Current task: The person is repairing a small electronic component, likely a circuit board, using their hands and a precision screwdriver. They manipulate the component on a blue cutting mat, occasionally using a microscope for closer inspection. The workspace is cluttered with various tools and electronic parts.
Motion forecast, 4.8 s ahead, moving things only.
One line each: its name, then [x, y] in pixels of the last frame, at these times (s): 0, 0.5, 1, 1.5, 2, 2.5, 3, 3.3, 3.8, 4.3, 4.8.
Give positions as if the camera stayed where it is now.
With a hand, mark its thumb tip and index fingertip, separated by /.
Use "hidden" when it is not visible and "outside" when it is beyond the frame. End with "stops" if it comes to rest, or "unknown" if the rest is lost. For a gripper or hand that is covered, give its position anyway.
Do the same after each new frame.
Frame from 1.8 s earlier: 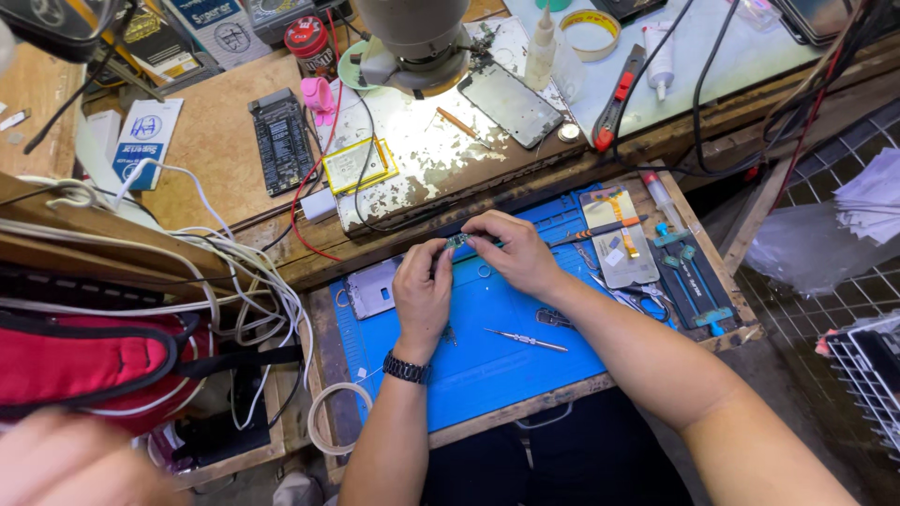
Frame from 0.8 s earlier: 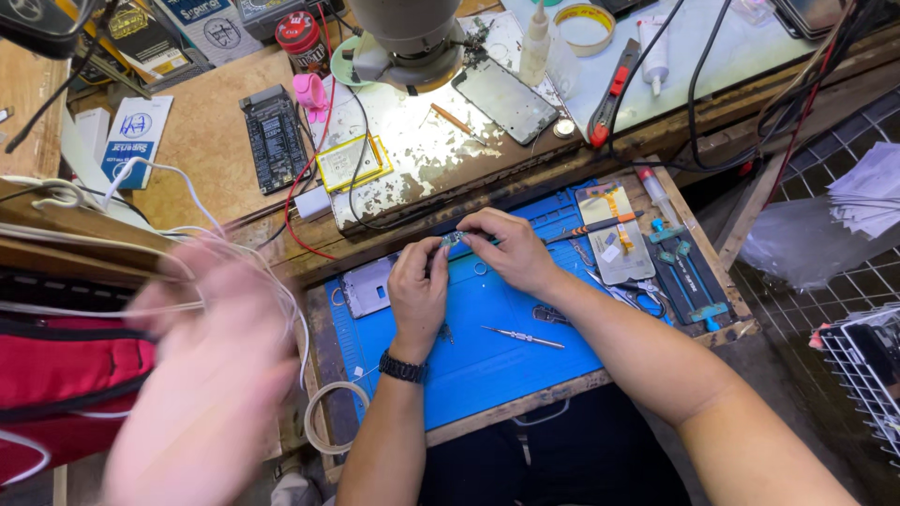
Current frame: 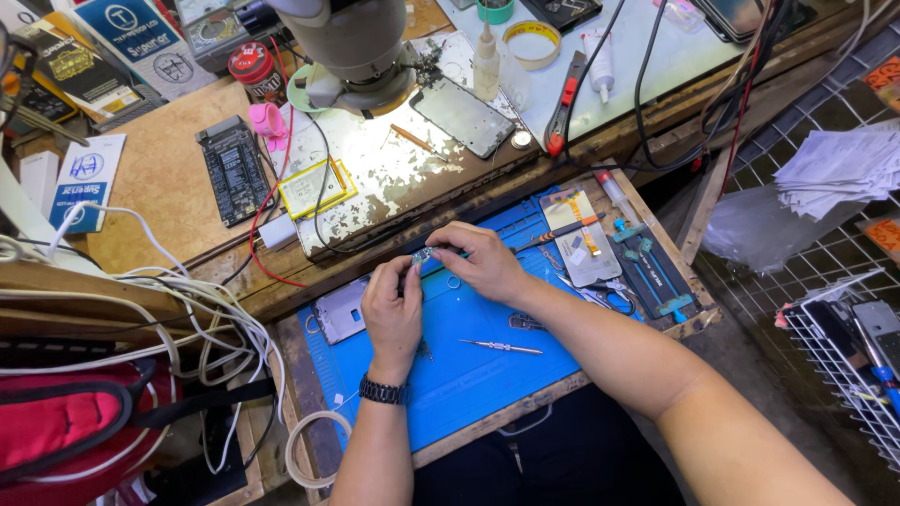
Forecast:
small green circuit board: [422, 256] [422, 255] [422, 257] [420, 256] [422, 256] [420, 257] [421, 259] [424, 256] [441, 274] [441, 295] [431, 278]
left hand: [416, 265]/[411, 261] [415, 264]/[411, 260] [415, 265]/[411, 261] [416, 265]/[412, 261] [416, 266]/[412, 262] [416, 268]/[406, 253] [414, 266]/[414, 265] [413, 265]/[414, 269] [432, 282]/[431, 277] [430, 302]/[429, 296] [418, 286]/[419, 277]
right hand: [437, 253]/[432, 240] [436, 252]/[431, 239] [436, 254]/[431, 242] [436, 254]/[431, 242] [436, 253]/[432, 241] [437, 256]/[432, 244] [435, 256]/[433, 249] [440, 244]/[439, 237] [449, 232]/[443, 227] [451, 232]/[446, 226] [440, 259]/[433, 253]

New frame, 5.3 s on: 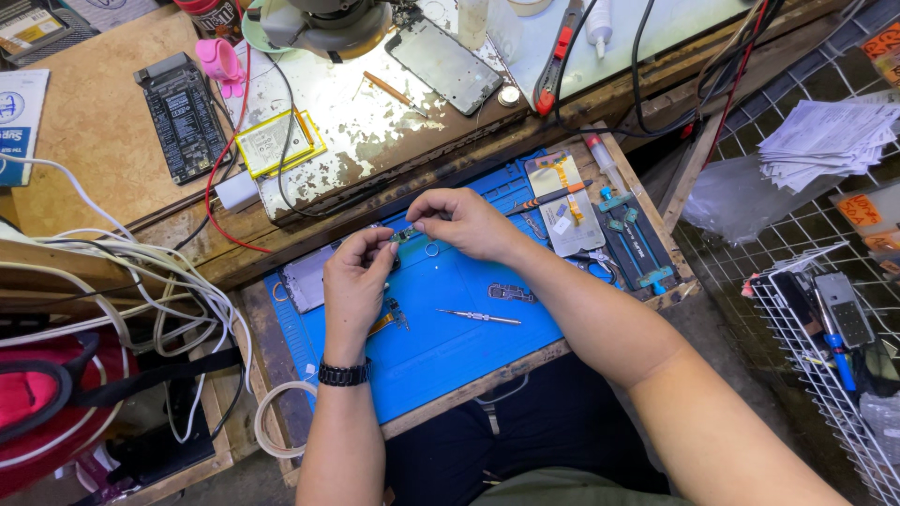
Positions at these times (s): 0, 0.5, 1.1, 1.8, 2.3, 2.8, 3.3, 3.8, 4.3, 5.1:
small green circuit board: [404, 235] [406, 233] [405, 236] [404, 235] [403, 234] [402, 236] [401, 235] [398, 236] [415, 235] [427, 230]
left hand: [394, 246]/[392, 236] [399, 247]/[395, 234] [403, 248]/[396, 235] [400, 246]/[393, 234] [400, 244]/[393, 234] [400, 244]/[392, 239] [396, 245]/[389, 241] [396, 245]/[391, 239] [410, 249]/[406, 246] [424, 243]/[422, 242]
right hand: [417, 226]/[410, 223] [419, 223]/[413, 221] [419, 224]/[413, 222] [418, 230]/[411, 225] [418, 228]/[413, 224] [417, 226]/[410, 222] [412, 228]/[407, 225] [414, 227]/[408, 222] [426, 229]/[420, 223] [438, 222]/[433, 214]

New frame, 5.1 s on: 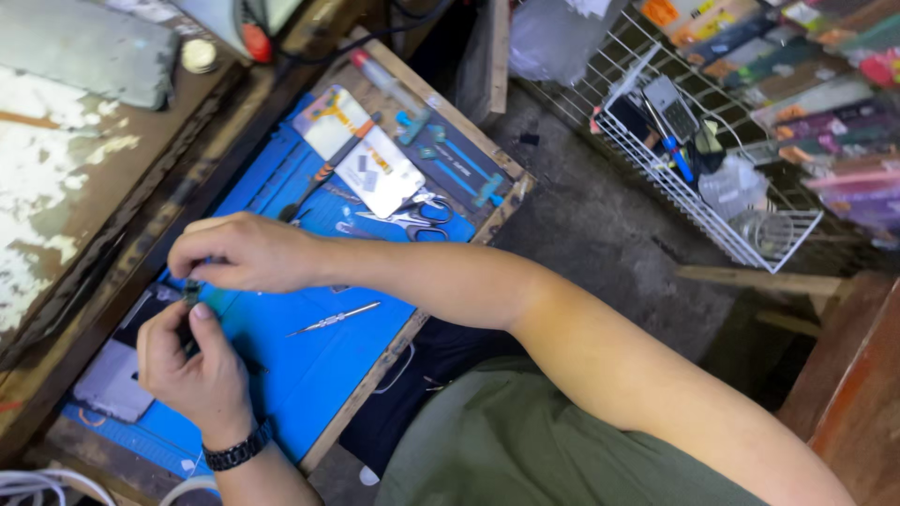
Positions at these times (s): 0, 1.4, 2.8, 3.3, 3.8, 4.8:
small green circuit board: [191, 294] [154, 310] [194, 313] [202, 306] [192, 313] [178, 320]
left hand: [200, 310]/[197, 308] [147, 333]/[121, 320] [181, 326]/[175, 315] [191, 326]/[186, 310] [188, 325]/[179, 310] [188, 330]/[161, 315]
right hand: [199, 278]/[185, 272] [180, 295]/[164, 288] [198, 298]/[214, 300] [195, 278]/[206, 284] [201, 305]/[192, 302] [196, 312]/[185, 307]

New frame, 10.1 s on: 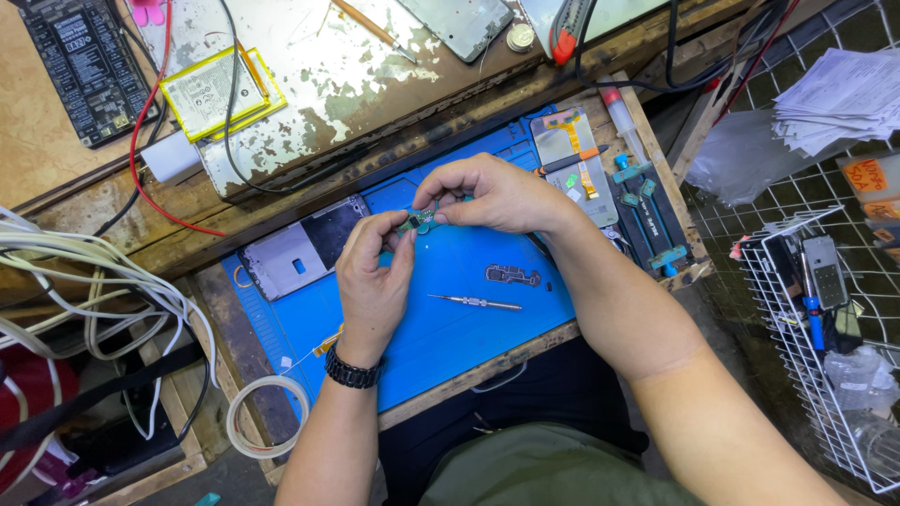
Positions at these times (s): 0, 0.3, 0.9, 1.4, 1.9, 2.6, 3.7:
small green circuit board: [419, 221] [419, 221] [421, 222] [421, 223] [419, 224] [419, 225] outside
left hand: [412, 234]/[405, 214] [412, 232]/[408, 216] [410, 229]/[408, 220] [410, 230]/[409, 219] [411, 232]/[406, 213] [413, 238]/[407, 220] outside

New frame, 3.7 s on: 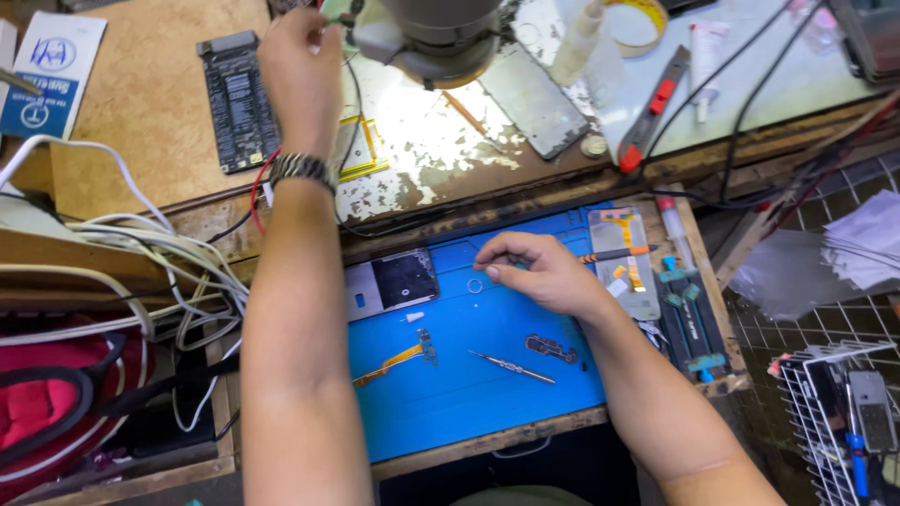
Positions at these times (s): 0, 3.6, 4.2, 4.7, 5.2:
right hand: [489, 273]/[480, 264] [484, 268]/[477, 258] [483, 267]/[476, 258] [488, 264]/[481, 254] [499, 243]/[497, 237]

